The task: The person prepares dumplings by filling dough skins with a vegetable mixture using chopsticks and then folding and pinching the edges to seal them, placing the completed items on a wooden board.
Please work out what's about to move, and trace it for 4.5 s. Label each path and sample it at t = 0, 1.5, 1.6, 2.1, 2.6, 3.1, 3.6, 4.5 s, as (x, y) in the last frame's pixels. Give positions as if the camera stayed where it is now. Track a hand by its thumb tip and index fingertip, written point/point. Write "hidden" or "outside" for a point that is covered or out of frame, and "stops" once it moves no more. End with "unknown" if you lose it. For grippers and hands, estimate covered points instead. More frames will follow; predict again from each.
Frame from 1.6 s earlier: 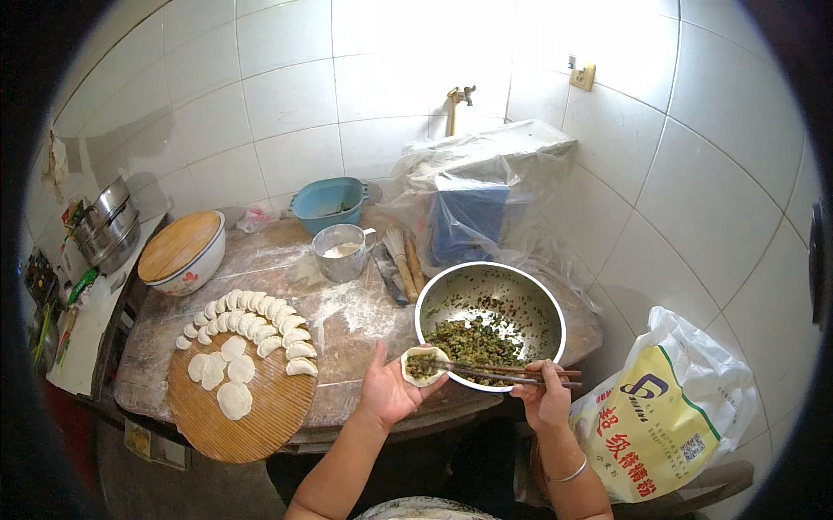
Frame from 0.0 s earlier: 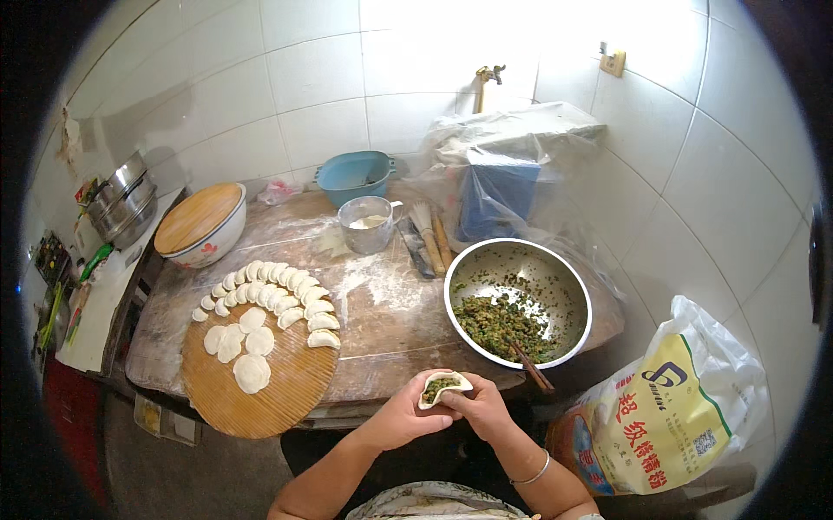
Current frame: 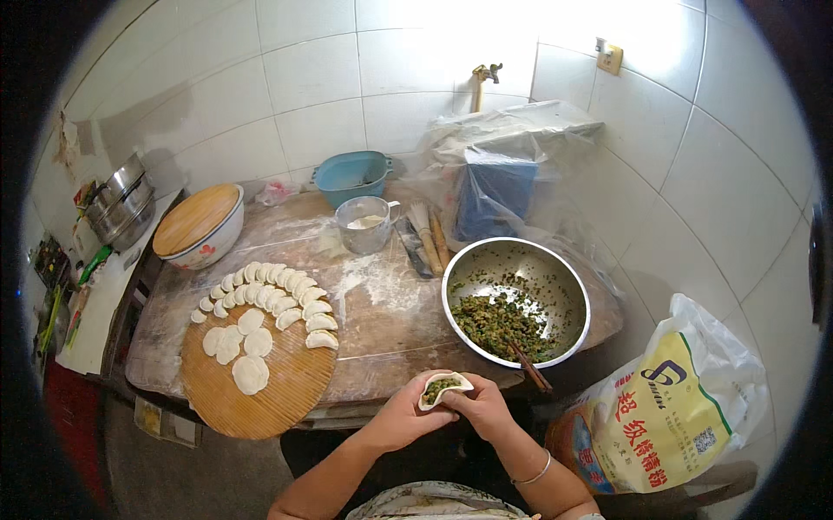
left hand: (450, 409)/(451, 375) (448, 393)/(451, 374) (449, 392)/(452, 374) (451, 394)/(455, 377) (446, 394)/(452, 374) (447, 395)/(451, 373) (452, 397)/(453, 379) (460, 403)/(461, 377)
right hand: (444, 396)/(439, 381) (471, 384)/(475, 379) (471, 386)/(473, 379) (470, 388)/(472, 378) (473, 386)/(474, 380) (470, 385)/(473, 379) (464, 385)/(468, 381) (467, 383)/(469, 374)

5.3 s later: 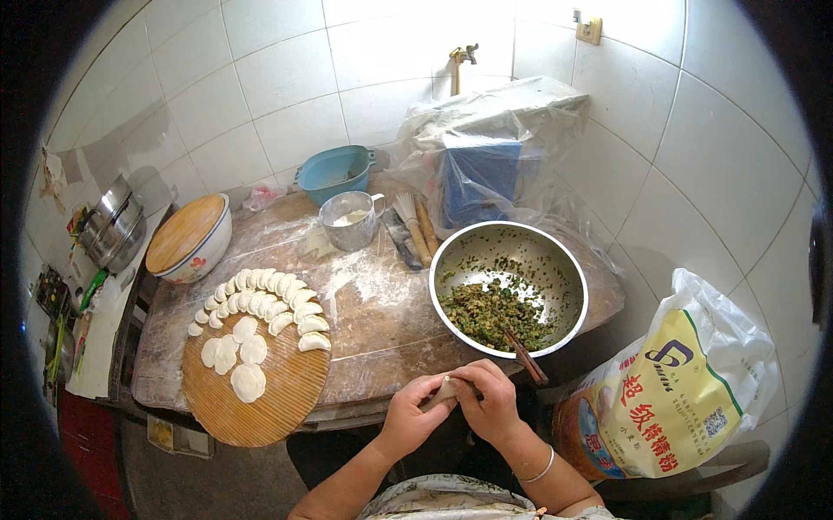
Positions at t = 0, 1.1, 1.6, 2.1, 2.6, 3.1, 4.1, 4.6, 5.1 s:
left hand: (453, 402)/(452, 374) (450, 403)/(442, 365) (445, 396)/(441, 367) (445, 397)/(439, 368) (445, 403)/(440, 368) (441, 401)/(437, 368) (440, 400)/(438, 376) stops

